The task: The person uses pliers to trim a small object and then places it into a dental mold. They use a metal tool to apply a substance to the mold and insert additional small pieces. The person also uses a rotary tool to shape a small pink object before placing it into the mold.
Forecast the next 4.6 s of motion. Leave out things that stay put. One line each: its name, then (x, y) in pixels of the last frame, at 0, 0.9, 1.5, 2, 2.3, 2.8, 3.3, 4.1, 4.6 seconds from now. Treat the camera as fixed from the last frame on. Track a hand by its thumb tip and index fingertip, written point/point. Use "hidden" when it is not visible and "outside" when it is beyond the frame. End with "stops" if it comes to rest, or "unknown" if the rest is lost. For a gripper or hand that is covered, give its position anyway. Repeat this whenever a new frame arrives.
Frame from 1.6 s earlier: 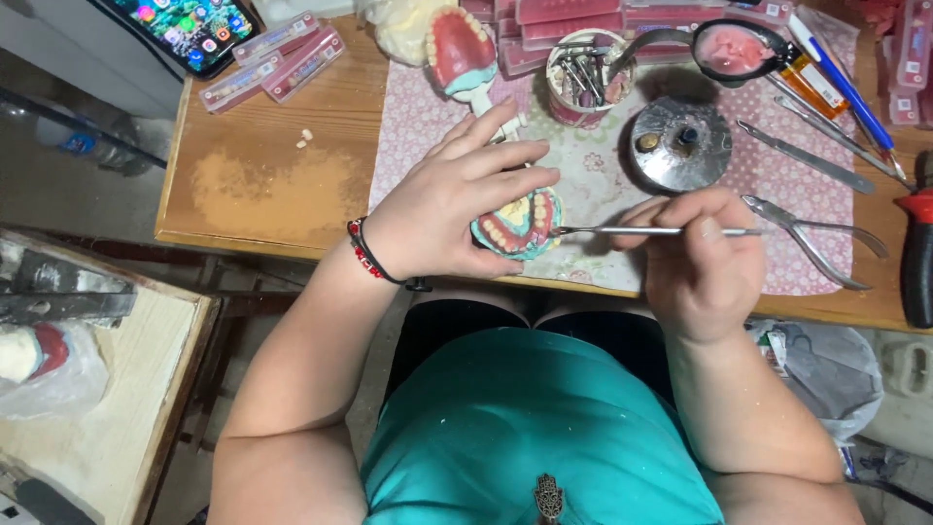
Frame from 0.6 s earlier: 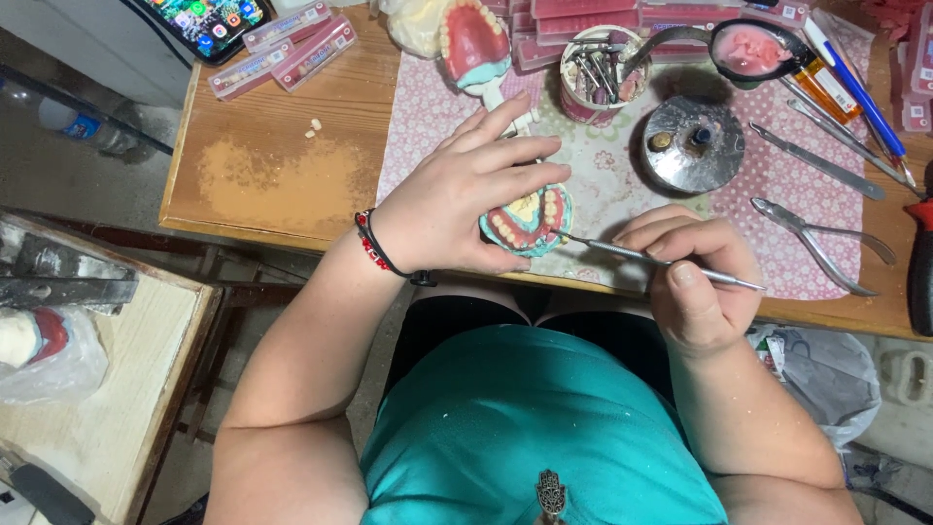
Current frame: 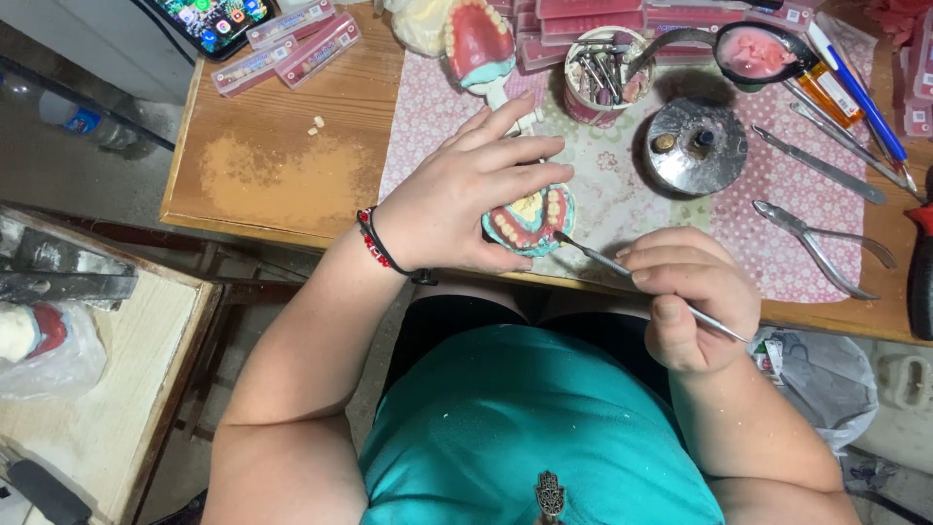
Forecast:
denture model on white hinged articulator: (526, 213) (526, 214) (527, 213) (521, 214) (507, 215) (500, 211) (504, 209) (503, 204) (495, 208)
slim metal wax carver: (653, 287) (645, 296) (861, 184) (917, 135) (841, 192) (788, 186) (801, 191) stops
left hand: (527, 259)/(562, 176) (533, 265)/(562, 178) (530, 264)/(566, 178) (518, 260)/(564, 182) (500, 256)/(552, 184) (487, 246)/(542, 185) (503, 270)/(522, 168) (521, 250)/(498, 238) (498, 260)/(467, 205)
right hand: (665, 299)/(639, 281) (650, 309)/(630, 286) (875, 177)/(866, 164) outside/(910, 143) (841, 196)/(829, 187) (811, 188)/(807, 180) (631, 242)/(643, 237) (568, 236)/(575, 223) (600, 218)/(597, 215)

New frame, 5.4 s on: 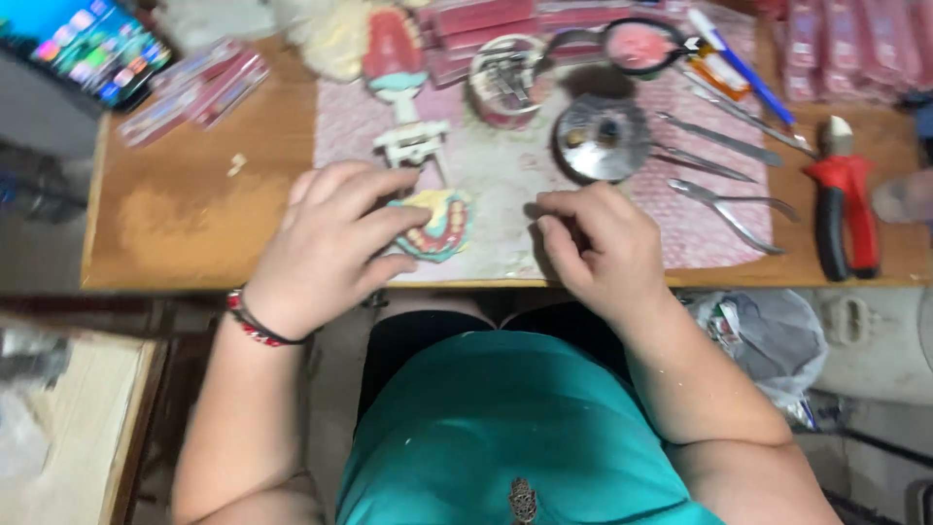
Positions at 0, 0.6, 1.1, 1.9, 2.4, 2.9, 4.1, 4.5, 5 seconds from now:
denture model on white hinged articulator: (434, 216) (470, 216) (492, 200) stops
long double-ended metal wax spatula: (751, 115) (757, 111) (813, 137) (592, 289) (581, 296) (577, 296) (610, 282) (820, 60) outside
left hand: (423, 264)/(422, 216) (462, 272)/(439, 243) (488, 250)/(474, 205) (492, 247)/(463, 200) (496, 247)/(464, 200) (494, 246)/(463, 201) (491, 249)/(460, 202) (491, 251)/(463, 205) (488, 253)/(469, 198)
right hand: (546, 217)/(540, 205) (785, 127)/(782, 101) (836, 120)/(826, 108) (555, 254)/(569, 277) (542, 259)/(559, 278) (540, 258)/(559, 278) (568, 265)/(597, 274) (745, 47)/(810, 34) outside/(734, 7)

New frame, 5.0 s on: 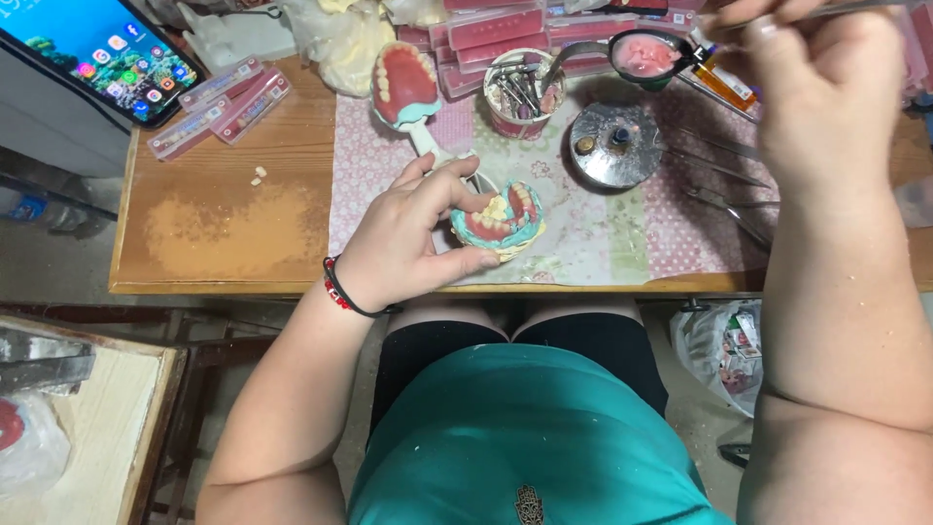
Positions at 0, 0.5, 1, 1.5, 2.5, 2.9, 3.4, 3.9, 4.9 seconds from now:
denture model on white hinged articulator: (497, 211) (471, 226) (441, 235) (434, 227) stops
long double-ended metal wax spatula: (809, 15) (736, 112) (727, 108) stops
small ivory artificial tooth: (261, 171) (261, 171) (261, 171) hidden hidden hidden (446, 200) (450, 137) (450, 144)
left hand: (496, 262)/(477, 209) (461, 274)/(454, 224) (435, 273)/(442, 213) (310, 213)/(299, 195) (267, 164)/(258, 161) (245, 152)/(236, 157) (429, 195)/(438, 190) (441, 131)/(443, 118) (446, 141)/(445, 140)
right hand: (754, 15)/(731, 24) (779, 134)/(774, 128) (717, 169)/(701, 170) (574, 217)/(596, 254) (571, 210)/(574, 203) (564, 210)/(567, 211) (463, 229)/(430, 174) (453, 135)/(447, 152) (451, 140)/(457, 164)

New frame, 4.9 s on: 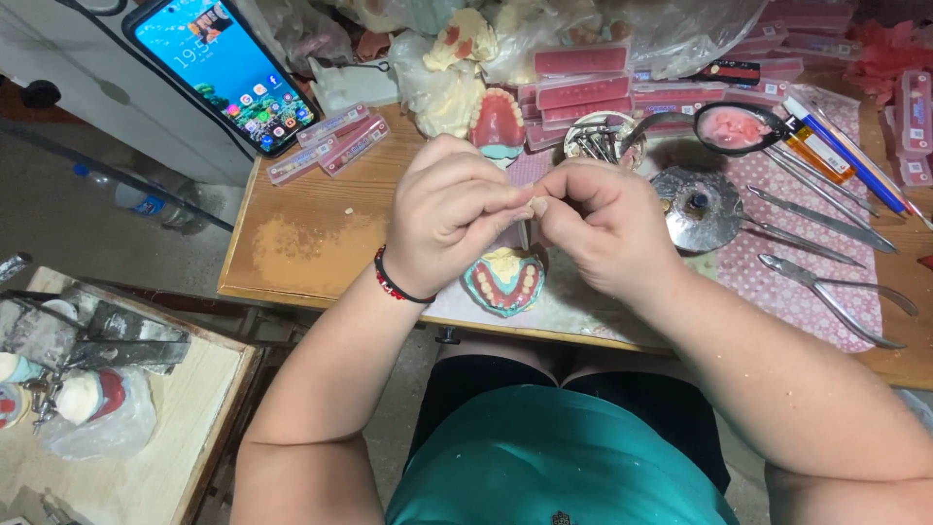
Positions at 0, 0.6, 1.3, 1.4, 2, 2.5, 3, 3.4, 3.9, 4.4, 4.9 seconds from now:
small ivory artificial tooth: (532, 203) (530, 201) (536, 198) (533, 194) (530, 189) (539, 201) (499, 172) (504, 175) (506, 176) (505, 183) (525, 226)
left hand: (530, 201)/(528, 200) (530, 200)/(531, 192) (530, 196)/(533, 194) (530, 194)/(530, 187) (527, 188)/(535, 173) (534, 204)/(547, 192) (498, 174)/(497, 167) (501, 178)/(499, 170) (505, 178)/(502, 170) (506, 183)/(502, 175) (524, 225)/(517, 213)
right hand: (533, 198)/(535, 220) (537, 205)/(531, 219) (542, 193)/(539, 208) (533, 204)/(526, 214) (540, 195)/(531, 200) (537, 203)/(535, 209) (773, 106)/(766, 131) (763, 104)/(763, 101) (764, 100)/(761, 96) (789, 113)/(791, 115) (534, 229)/(532, 225)

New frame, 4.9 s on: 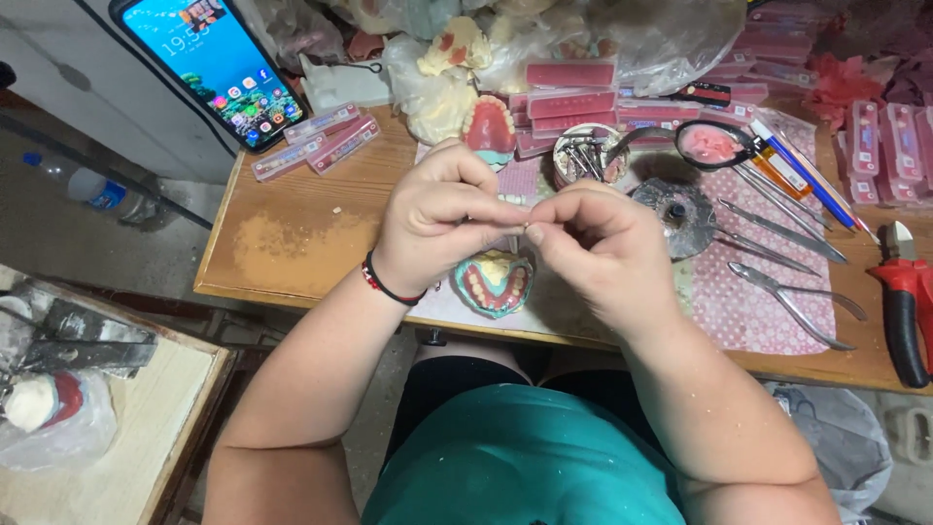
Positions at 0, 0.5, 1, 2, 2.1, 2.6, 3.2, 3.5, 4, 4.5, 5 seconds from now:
small ivory artificial tooth: (525, 227) (528, 223) (527, 227) hidden hidden hidden hidden hidden (137, 522) (194, 506) (218, 491)
corded rotary handpiece with pink bit: outside outside outside outside outside outside (201, 437) (204, 459) (201, 505) (216, 494) (225, 480)
left hand: (526, 226)/(520, 215) (528, 219)/(529, 212) (524, 223)/(528, 218) (150, 458)/(168, 459) (95, 465)/(87, 471) outside outside outside/(31, 515) (153, 520)/(145, 523) (203, 507)/(200, 511) (219, 487)/(216, 494)
right hand: (533, 231)/(531, 227) (535, 223)/(535, 223) (533, 230)/(531, 225) (305, 421)/(303, 428) (280, 435)/(287, 438) (173, 514)/(231, 503) (203, 397)/(212, 391) (224, 377)/(242, 419) (238, 489)/(221, 477) (227, 507)/(272, 462) (234, 490)/(278, 451)

